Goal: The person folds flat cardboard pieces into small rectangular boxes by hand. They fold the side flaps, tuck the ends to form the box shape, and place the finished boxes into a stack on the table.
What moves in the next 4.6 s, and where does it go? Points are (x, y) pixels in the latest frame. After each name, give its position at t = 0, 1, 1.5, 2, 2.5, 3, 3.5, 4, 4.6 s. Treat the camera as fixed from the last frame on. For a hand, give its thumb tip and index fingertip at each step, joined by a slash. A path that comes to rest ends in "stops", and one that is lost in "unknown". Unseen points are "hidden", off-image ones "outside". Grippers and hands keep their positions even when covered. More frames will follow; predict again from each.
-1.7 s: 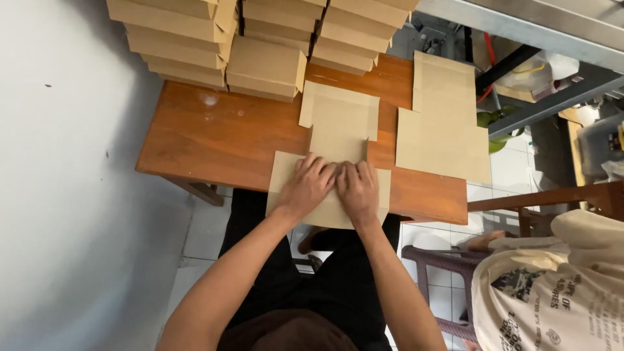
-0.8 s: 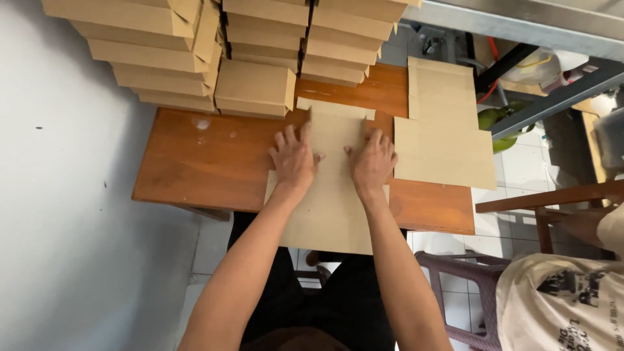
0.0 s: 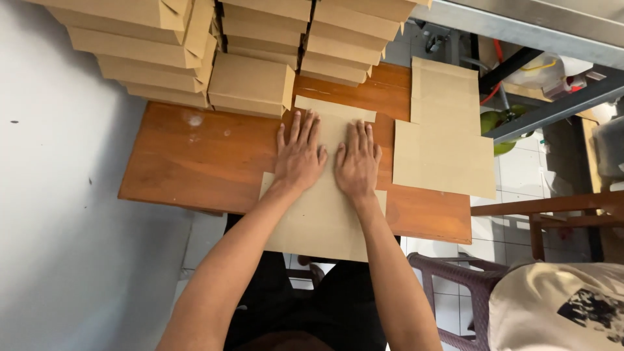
brown cardboard box blank: (329, 180) (326, 185) (325, 199) (322, 197) (323, 198) (323, 199) (321, 200) stops
left hand: (324, 150)/(318, 122) (327, 157)/(331, 138) (326, 155)/(327, 144) (322, 147)/(307, 128) (324, 145)/(321, 135) (324, 142)/(336, 120) (333, 140)/(334, 132) (305, 132)/(316, 126) (309, 140)/(315, 133)
right hand: (343, 146)/(351, 125) (338, 155)/(343, 134) (352, 148)/(355, 145) (347, 144)/(364, 123) (346, 140)/(346, 135) (346, 139)/(358, 117) (345, 136)/(349, 133) (361, 147)/(350, 134) (351, 146)/(344, 138)

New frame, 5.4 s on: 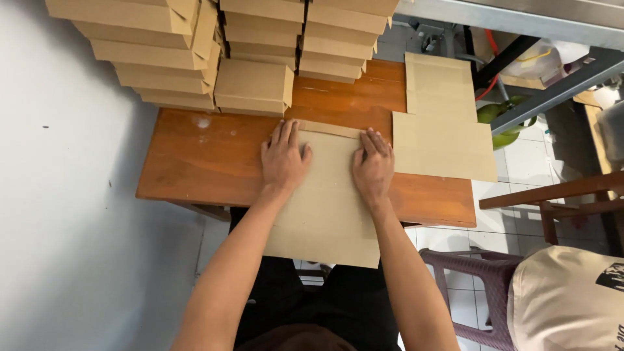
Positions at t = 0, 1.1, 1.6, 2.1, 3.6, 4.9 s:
brown cardboard box blank: (325, 195) (325, 195) (325, 194) (326, 186) (325, 188) (341, 157)
left hand: (308, 148)/(297, 126) (323, 175)/(312, 144) (323, 178)/(313, 157) (293, 189)/(285, 163) (265, 237)/(269, 225) (293, 181)/(290, 204)
right hand: (362, 150)/(361, 133) (346, 155)/(340, 138) (335, 203)/(337, 188) (336, 198)/(367, 177) (387, 229)/(372, 222) (404, 180)/(401, 172)

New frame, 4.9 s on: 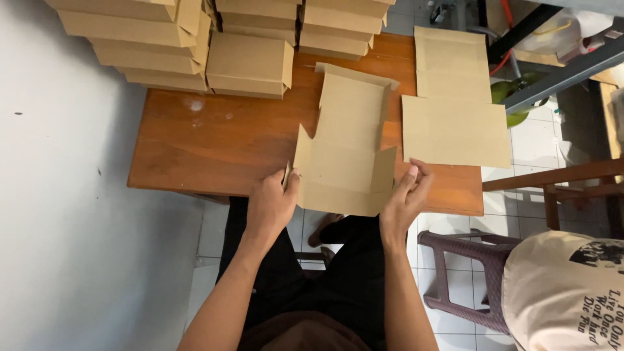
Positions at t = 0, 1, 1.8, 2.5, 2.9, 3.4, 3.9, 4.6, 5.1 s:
brown cardboard box blank: (347, 146) (362, 124) (356, 120) (352, 120) (353, 119) (355, 118) (355, 114) (362, 116) (364, 118)
left hand: (296, 173)/(293, 197) (334, 127)/(322, 108) (322, 131)/(321, 108) (319, 137)/(322, 112) (327, 132)/(321, 109) (335, 128)/(318, 101) (335, 129)/(322, 106) (333, 116)/(327, 106) (338, 118)/(330, 98)
right hand: (415, 172)/(411, 163) (393, 166)/(418, 132) (388, 158)/(396, 135) (386, 152)/(394, 122) (398, 156)/(414, 153) (403, 156)/(415, 149) (397, 131)/(402, 127) (391, 136)/(391, 126) (387, 146)/(394, 126)

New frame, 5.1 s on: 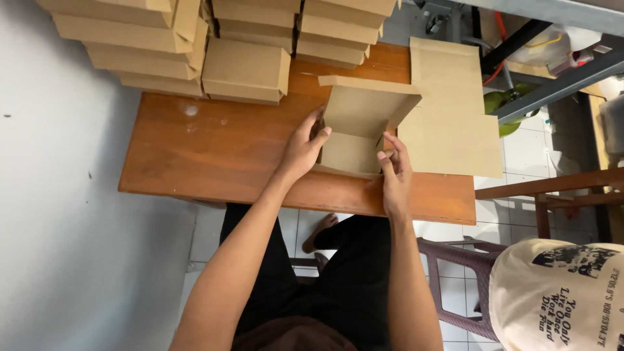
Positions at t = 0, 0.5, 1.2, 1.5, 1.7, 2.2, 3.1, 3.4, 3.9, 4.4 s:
brown cardboard box blank: (359, 127) (361, 139) (356, 145) (352, 145) (351, 146) (346, 143) (344, 141) (343, 142) (347, 142) (338, 138)
left hand: (332, 127)/(325, 106) (328, 122)/(328, 103) (314, 128)/(331, 108) (292, 126)/(309, 111) (314, 148)/(313, 120) (310, 148)/(309, 130) (300, 140)/(301, 122) (303, 140)/(300, 129) (314, 147)/(311, 124) (336, 172)/(311, 116)
right hand: (381, 154)/(388, 135) (389, 158)/(405, 131) (405, 152)/(402, 129) (410, 162)/(395, 146) (385, 160)/(394, 145) (374, 161)/(377, 148) (370, 162)/(373, 148) (367, 165)/(373, 150) (365, 166)/(373, 148) (356, 172)/(358, 145)

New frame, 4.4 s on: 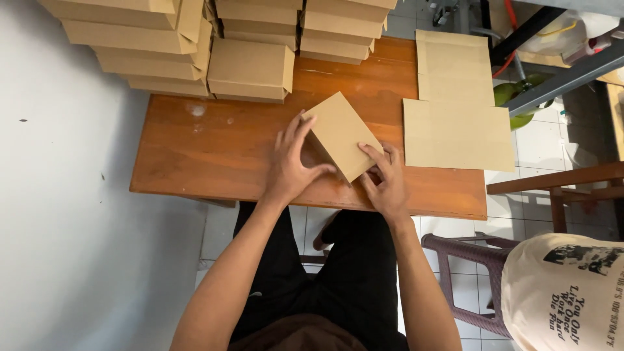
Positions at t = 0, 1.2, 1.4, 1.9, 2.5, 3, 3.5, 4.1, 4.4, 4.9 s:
left hand: (341, 170)/(315, 115) (338, 182)/(326, 124) (339, 183)/(329, 125) (343, 174)/(331, 124) (309, 139)/(318, 124) (301, 140)/(300, 118) (296, 141)/(299, 123) (306, 146)/(307, 130) stops
right hand: (362, 170)/(363, 143) (349, 174)/(360, 145) (352, 171)/(363, 145) (353, 173)/(365, 146) (349, 170)/(362, 138) (357, 167)/(364, 134) (360, 161)/(370, 132) (372, 158)/(373, 138) (364, 154)/(371, 139) (365, 157)/(359, 120)

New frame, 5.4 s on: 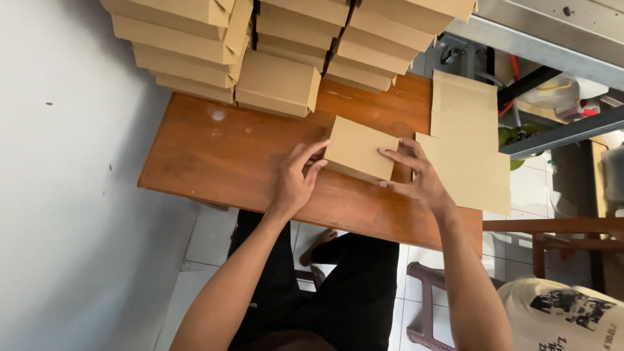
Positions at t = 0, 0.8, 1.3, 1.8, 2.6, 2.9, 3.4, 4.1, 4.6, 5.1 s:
brown cardboard box blank: (361, 150) (358, 153) (344, 111) (284, 68) (282, 59) stops
flat brown cardboard sheet: (464, 143) (464, 143) (464, 143) (464, 143) (464, 143) (464, 143) (464, 143) (471, 145) (468, 139) (435, 182)
left hand: (325, 161)/(329, 142) (318, 157)/(318, 152) (255, 163)/(256, 156) (251, 167)/(255, 165) (248, 166)/(253, 161) (251, 165)/(258, 164) (256, 165)/(264, 165) (259, 166)/(267, 166) stops
right hand: (381, 188)/(383, 152) (366, 191)/(376, 156) (356, 158)/(367, 117) (309, 106)/(308, 60) (298, 98)/(324, 52) (358, 155)/(373, 130) (412, 194)/(426, 171) (436, 193)/(436, 183) (449, 183)/(449, 182) (397, 227)/(386, 232)

